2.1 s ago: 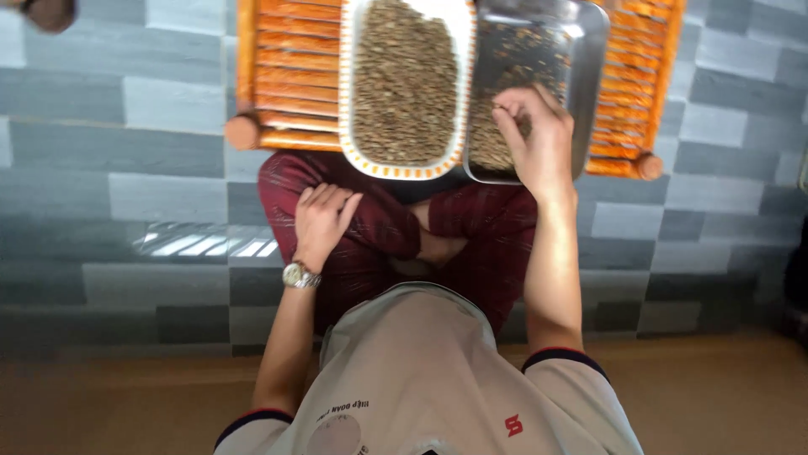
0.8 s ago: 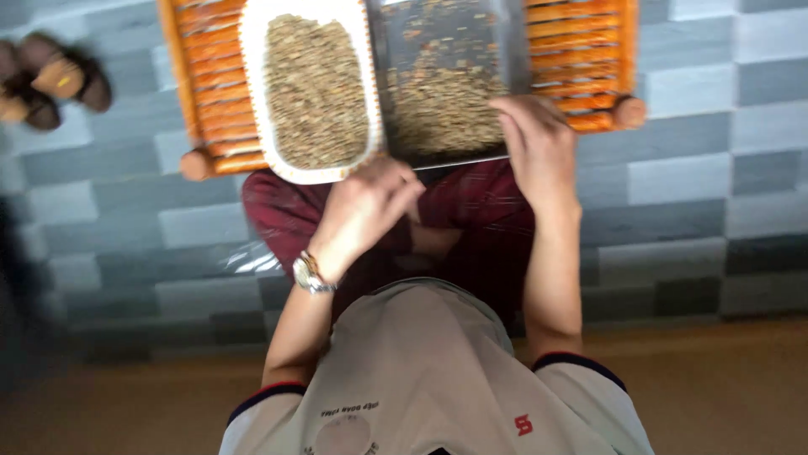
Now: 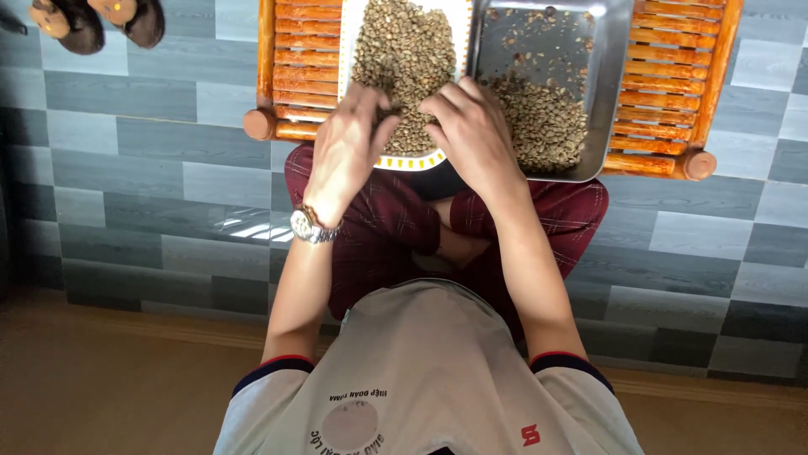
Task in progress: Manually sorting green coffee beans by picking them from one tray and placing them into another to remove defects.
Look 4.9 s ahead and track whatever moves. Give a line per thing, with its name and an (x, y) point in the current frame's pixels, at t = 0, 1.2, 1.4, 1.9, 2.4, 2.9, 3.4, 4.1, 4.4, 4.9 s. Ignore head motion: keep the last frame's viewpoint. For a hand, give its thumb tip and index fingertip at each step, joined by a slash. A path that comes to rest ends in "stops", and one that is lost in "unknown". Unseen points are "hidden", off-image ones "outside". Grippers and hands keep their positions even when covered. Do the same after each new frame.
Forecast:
left hand: (392, 119)/(382, 105) (383, 128)/(381, 103) (387, 124)/(380, 119) (386, 125)/(384, 115) (386, 121)/(384, 119) (384, 119)/(386, 116) (540, 139)/(538, 133) (397, 141)/(393, 126) (393, 134)/(390, 125) (388, 132)/(388, 121)
right hand: (429, 126)/(429, 112) (407, 123)/(402, 107) (403, 123)/(400, 109) (407, 121)/(404, 115) (403, 122)/(403, 119) (417, 120)/(416, 120) (561, 141)/(554, 140) (425, 141)/(424, 129) (416, 126)/(414, 117) (412, 126)/(415, 122)

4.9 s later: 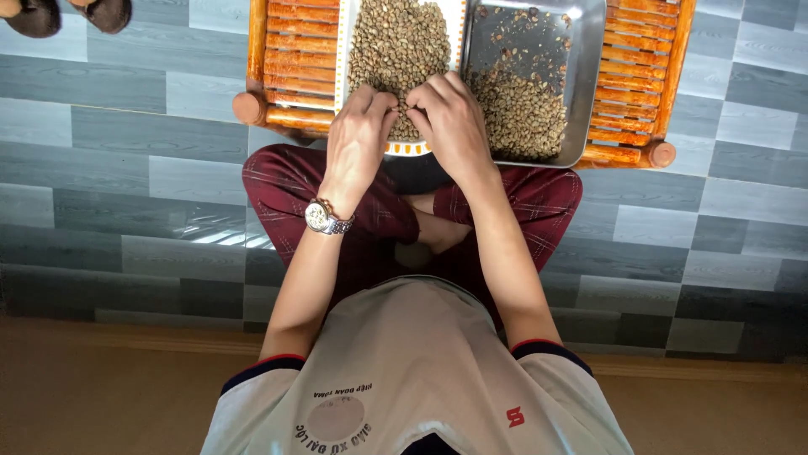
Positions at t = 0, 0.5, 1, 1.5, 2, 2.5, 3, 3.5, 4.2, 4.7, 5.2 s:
green coffee bean: (407, 106) (505, 102) hidden hidden hidden hidden hidden hidden hidden hidden hidden
green coffee bean: (395, 107) (434, 108) (549, 108) hidden hidden hidden hidden hidden hidden hidden hidden
left hand: (390, 115)/(391, 104) (433, 112)/(430, 111) (540, 110)/(546, 99) (396, 93)/(385, 84) (394, 61)/(397, 42) (392, 57)/(395, 36) (394, 57)/(394, 42) stops
right hand: (412, 111)/(416, 107) (504, 108)/(509, 102) (563, 122)/(572, 116) (509, 106)/(513, 105) (407, 78)/(412, 47) (406, 77)/(410, 38) (412, 79)/(407, 51) (417, 67)/(421, 50) (416, 68)/(418, 57) stops

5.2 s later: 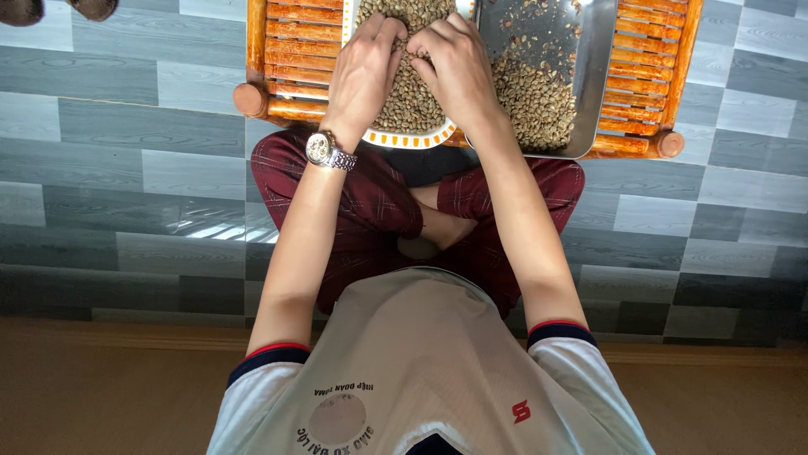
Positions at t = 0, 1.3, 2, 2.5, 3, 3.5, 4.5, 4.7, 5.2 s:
left hand: (391, 52)/(397, 34) (429, 73)/(433, 67) (526, 121)/(536, 109) (403, 127)/(389, 113) (402, 117)/(397, 91) (395, 111)/(400, 78) (391, 115)/(397, 87) (385, 112)/(396, 87) (386, 109)/(394, 91)
right hand: (414, 61)/(414, 50) (571, 114)/(580, 97) (590, 143)/(598, 133) (494, 145)/(498, 136) (424, 112)/(423, 80) (416, 106)/(412, 82) (414, 103)/(413, 92) (421, 98)/(414, 88) (420, 102)/(416, 96)

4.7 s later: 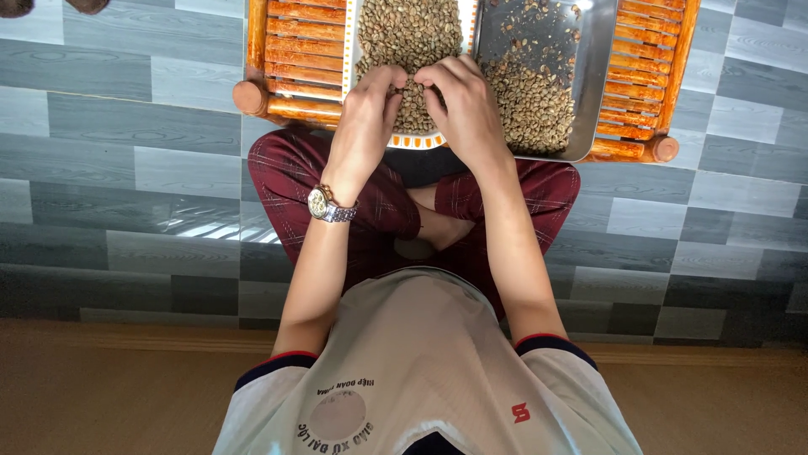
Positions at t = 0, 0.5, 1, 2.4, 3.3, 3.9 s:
green coffee bean: (420, 83) (417, 89) (525, 111) hidden hidden hidden
left hand: (392, 103)/(403, 77) (392, 99)/(401, 81) (406, 101)/(409, 86) (414, 80)/(408, 49) (395, 84)/(402, 68) (397, 79)/(403, 62)
right hand: (427, 89)/(419, 79) (425, 93)/(421, 87) (526, 116)/(526, 107) (533, 125)/(538, 122) (414, 83)/(411, 68) (413, 80)/(411, 69)

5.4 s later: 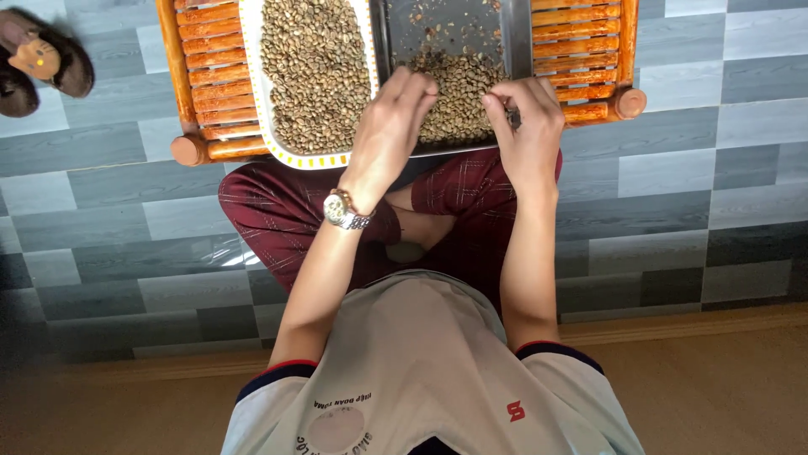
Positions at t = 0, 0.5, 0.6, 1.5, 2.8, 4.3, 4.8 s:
left hand: (429, 89)/(429, 89) (423, 99)/(423, 93) (401, 91)/(400, 91) (332, 52)/(323, 10) (303, 24)/(302, 3) (302, 22)/(298, 6) (306, 20)/(304, 13)
right hand: (484, 99)/(492, 96) (490, 105)/(496, 103) (488, 105)/(494, 103) (360, 49)/(349, 30) (331, 24)/(315, 11) (415, 53)/(407, 38) (445, 66)/(436, 51)

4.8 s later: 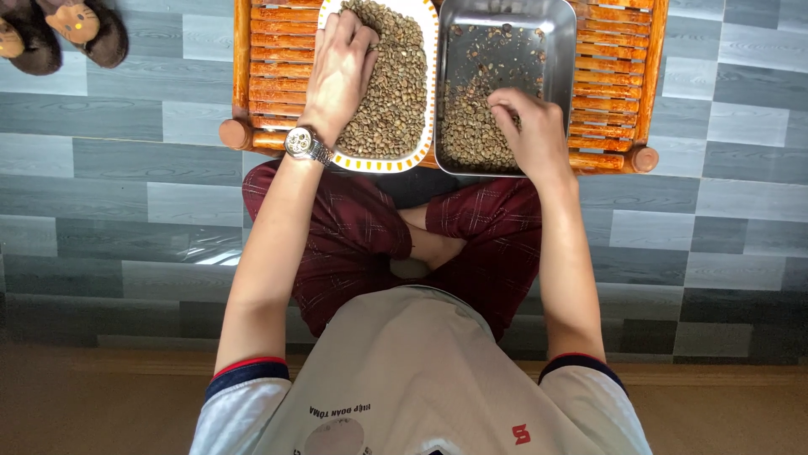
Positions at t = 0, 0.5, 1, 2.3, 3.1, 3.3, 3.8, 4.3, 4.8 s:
green coffee bean: hidden (412, 58) (493, 126) hidden hidden hidden hidden hidden hidden
left hand: (370, 48)/(371, 42) (407, 57)/(408, 58) (489, 127)/(486, 116) (360, 148)/(356, 135) (362, 145)/(355, 137) (358, 139)/(353, 134) (356, 140)/(354, 134) (351, 142)/(347, 139) (351, 149)/(347, 146)
right hand: (493, 112)/(490, 97) (521, 144)/(522, 133) (539, 160)/(543, 148) (410, 134)/(418, 124) (418, 131)/(421, 139) (440, 136)/(447, 138) (412, 137)/(417, 127) stops

